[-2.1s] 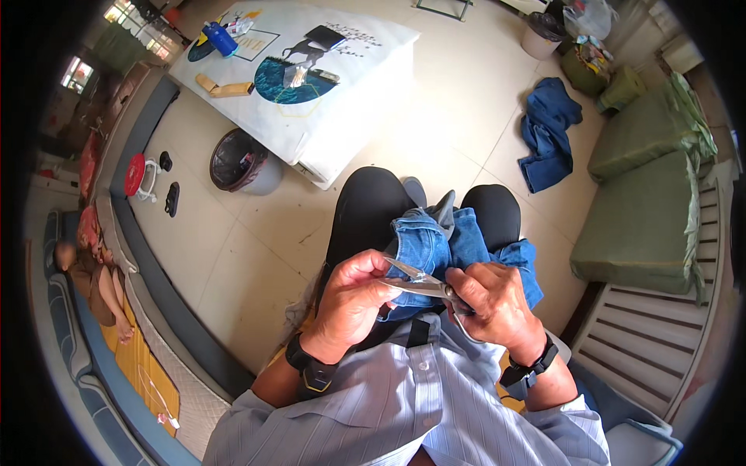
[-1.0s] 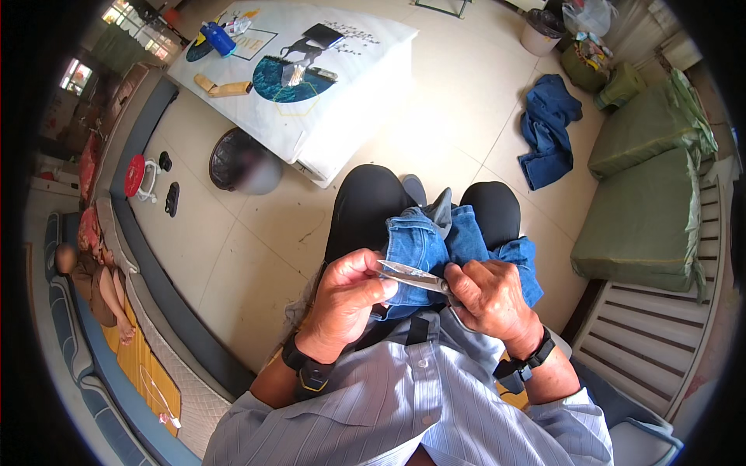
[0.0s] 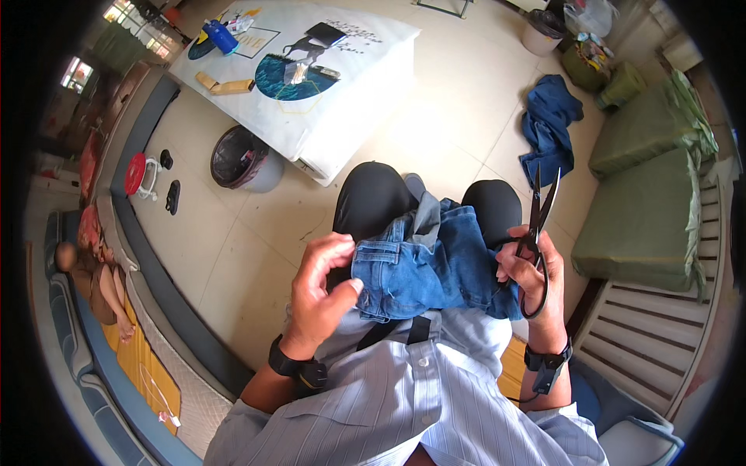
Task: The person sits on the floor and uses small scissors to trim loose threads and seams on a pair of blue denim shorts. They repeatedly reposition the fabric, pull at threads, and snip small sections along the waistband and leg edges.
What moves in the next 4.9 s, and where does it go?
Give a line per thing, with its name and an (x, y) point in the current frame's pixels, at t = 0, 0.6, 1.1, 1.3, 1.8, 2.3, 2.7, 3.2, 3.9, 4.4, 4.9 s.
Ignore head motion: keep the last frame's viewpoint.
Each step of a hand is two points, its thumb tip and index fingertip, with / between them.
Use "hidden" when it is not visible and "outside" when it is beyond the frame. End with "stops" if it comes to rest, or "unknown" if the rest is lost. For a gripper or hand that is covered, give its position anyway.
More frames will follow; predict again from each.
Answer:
large metal scissors: (535, 227) (508, 227) (413, 226) (397, 225) (385, 196) (336, 153) (301, 145) (281, 119) stops
left hand: (355, 282)/(350, 246) (313, 236)/(318, 233) (389, 237)/(385, 228) (378, 215)/(373, 218) (364, 204)/(376, 201) (333, 148)/(337, 152) (292, 134)/(294, 140) (281, 128)/(282, 129) (332, 94)/(329, 86) (338, 93)/(333, 89) (325, 86)/(319, 83)
right hand: (513, 257)/(512, 234) (482, 261)/(490, 240) (431, 256)/(437, 226) (422, 255)/(422, 218) (403, 236)/(409, 192) (408, 203)/(411, 152) (484, 238)/(493, 210) (490, 236)/(494, 211) (512, 245)/(521, 228) (504, 237)/(512, 221) (504, 237)/(512, 220)

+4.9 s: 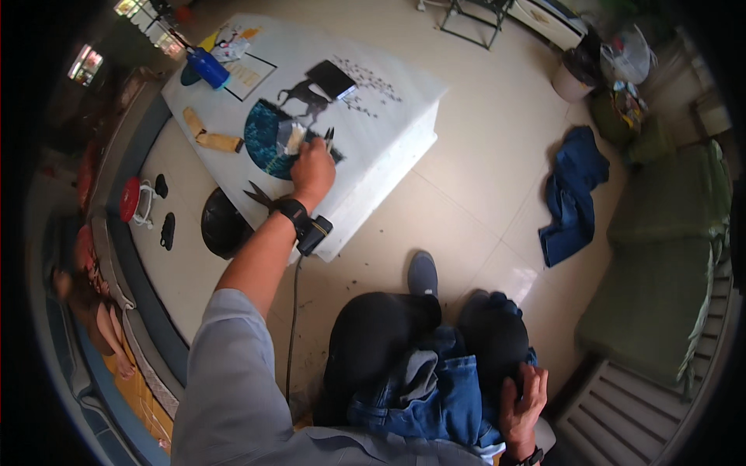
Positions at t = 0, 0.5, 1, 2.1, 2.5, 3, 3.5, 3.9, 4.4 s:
blue denim jeans with grey pocket lining: (443, 396) (443, 396) (443, 396) (440, 402) (440, 376) (450, 387) (496, 393) (421, 346) (441, 315)
small black thread snips: (329, 140) (332, 162) (417, 305) hidden hidden hidden hidden hidden hidden
left hand: (328, 154)/(321, 149) (328, 173)/(318, 170) (399, 308)/(389, 304) (372, 465)/outside (367, 427)/(366, 416) (324, 459)/(318, 441) outside (281, 403)/(271, 377) (367, 366)/(374, 347)
right hand: (510, 383)/(522, 367) (510, 381)/(521, 366) (483, 383)/(499, 360) (479, 448)/(495, 436) (489, 443)/(499, 430) (538, 452)/(544, 452) (601, 427)/(604, 423) (496, 404)/(513, 387) (515, 366)/(519, 354)

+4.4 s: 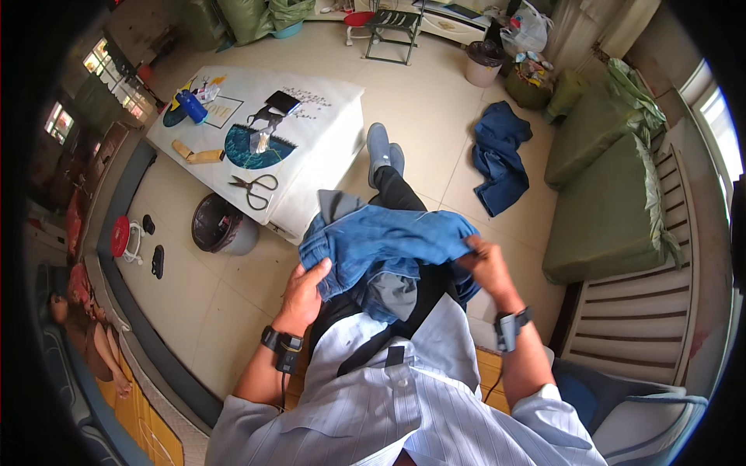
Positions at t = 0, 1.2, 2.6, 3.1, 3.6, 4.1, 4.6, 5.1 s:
blue denim jeans with grey pocket lining: (387, 242) (459, 240) (422, 261) (414, 283) (421, 280) (394, 288) (427, 270) (428, 270)
small black thread snips: hidden hidden (442, 290) (423, 309) hidden hidden hidden hidden
left hand: (324, 262)/(329, 251) (380, 240)/(380, 239) (358, 293)/(365, 275) (342, 300)/(354, 272) (321, 273)/(327, 256) (277, 290)/(283, 265) (313, 305)/(318, 284) (348, 317)/(347, 310)
right hand: (458, 259)/(458, 248) (549, 241)/(549, 252) (435, 306)/(436, 283) (413, 328)/(414, 319) (487, 300)/(496, 288) (474, 278)/(474, 266) (573, 206)/(569, 202) (460, 228)/(460, 216)

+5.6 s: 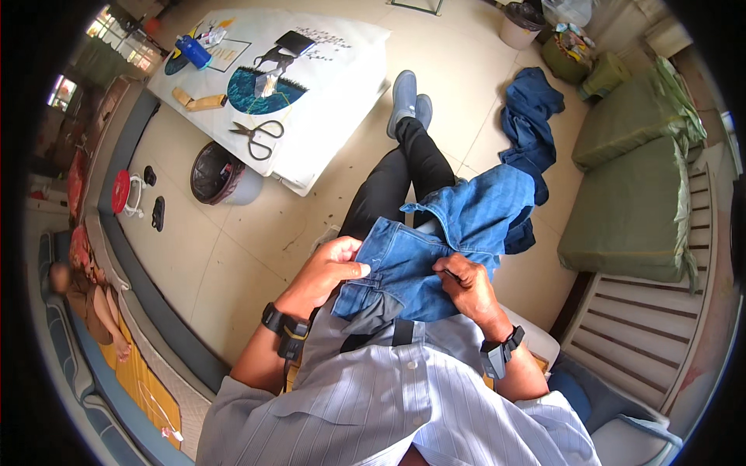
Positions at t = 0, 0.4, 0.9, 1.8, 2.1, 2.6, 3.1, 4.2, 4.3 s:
blue denim jeans with grey pocket lining: (443, 242) (405, 254) (400, 257) (398, 265) (424, 258) (433, 253) (431, 244) (439, 244) (441, 243)
small black thread snips: (452, 276) (394, 312) (396, 287) (486, 260) (517, 252) (493, 254) (486, 279) (499, 290) (501, 294)
left hand: (367, 270)/(373, 255) (296, 271)/(288, 228) (323, 277)/(327, 264) (301, 248)/(299, 236) (394, 264)/(393, 241) (417, 217)/(405, 226) (386, 187)/(386, 184) (422, 160)/(415, 174) (421, 159)/(414, 172)
right hand: (444, 279)/(438, 269) (366, 327)/(366, 325) (377, 299)/(379, 297) (465, 261)/(463, 257) (500, 253)/(501, 252) (467, 262)/(479, 242) (471, 287)/(479, 283) (477, 288)/(486, 285) (480, 291)/(489, 290)

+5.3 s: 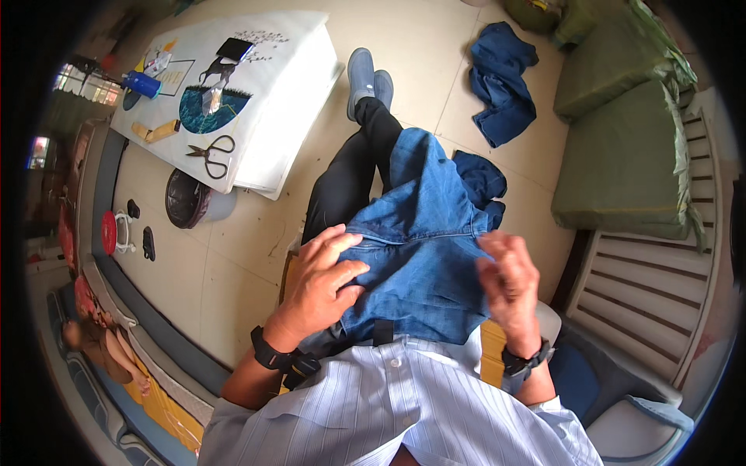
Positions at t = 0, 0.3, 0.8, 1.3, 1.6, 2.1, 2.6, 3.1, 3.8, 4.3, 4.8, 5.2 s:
blue denim jeans with grey pocket lining: (417, 245) (416, 246) (418, 250) (417, 248) (413, 250) (406, 251) (390, 259) (381, 265) (378, 250) (379, 249) (385, 250) (387, 249)
small black thread snips: hidden hidden hidden hidden hidden hidden (450, 255) (431, 263) (384, 282) (349, 297) (332, 306) (333, 306)
left hand: (355, 289)/(361, 272) (351, 294)/(347, 287) (360, 241)/(364, 228) (366, 228)/(361, 234) (366, 228)/(360, 237) (326, 221)/(326, 220) (307, 262)/(309, 268) (303, 260)/(310, 258) (310, 300)/(304, 268) (315, 302)/(308, 286) (318, 312)/(309, 304) (317, 313)/(311, 307)
right hand: (483, 265)/(481, 249) (430, 290)/(417, 279) (433, 292)/(420, 282) (433, 283)/(425, 273) (432, 277)/(427, 270) (435, 268)/(430, 264) (434, 259)/(431, 254) (406, 277)/(402, 262) (367, 295)/(366, 275) (352, 319)/(347, 291) (341, 323)/(338, 301) (341, 322)/(340, 305)

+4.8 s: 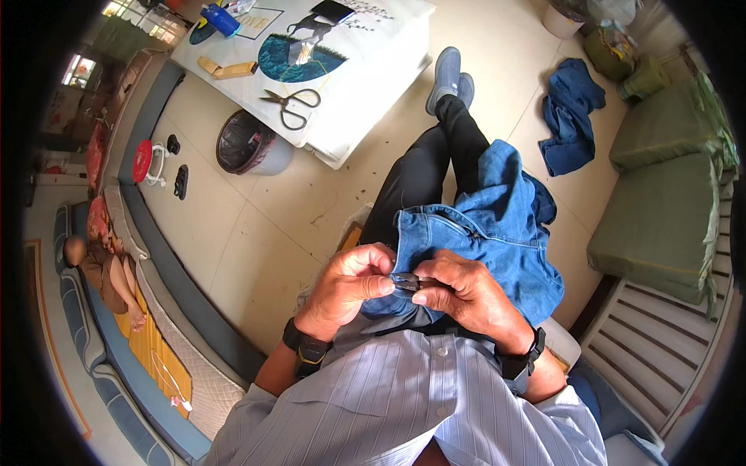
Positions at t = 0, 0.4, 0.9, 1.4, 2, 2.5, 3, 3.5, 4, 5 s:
blue denim jeans with grey pocket lining: (478, 239) (479, 238) (479, 240) (480, 240) (479, 235) (459, 244) (459, 246) (470, 246) (491, 245) (487, 240)
small black thread snips: (410, 282) (411, 283) (411, 284) (411, 283) (439, 254) (476, 260) (492, 263) (426, 291) (506, 311) (551, 269)
left hand: (394, 285)/(384, 275) (393, 286)/(385, 279) (395, 286)/(388, 281) (394, 285)/(388, 280) (392, 277)/(384, 274) (368, 229)/(365, 222) (360, 240)/(356, 228) (375, 292)/(382, 280) (411, 241)/(412, 229) (439, 237)/(435, 231)
right hand: (416, 301)/(417, 278) (416, 300)/(417, 283) (415, 300)/(417, 283) (414, 297)/(417, 283) (445, 273)/(438, 262) (479, 268)/(474, 258) (466, 276)/(470, 264) (411, 297)/(424, 286) (480, 318)/(494, 296) (541, 267)/(544, 255)

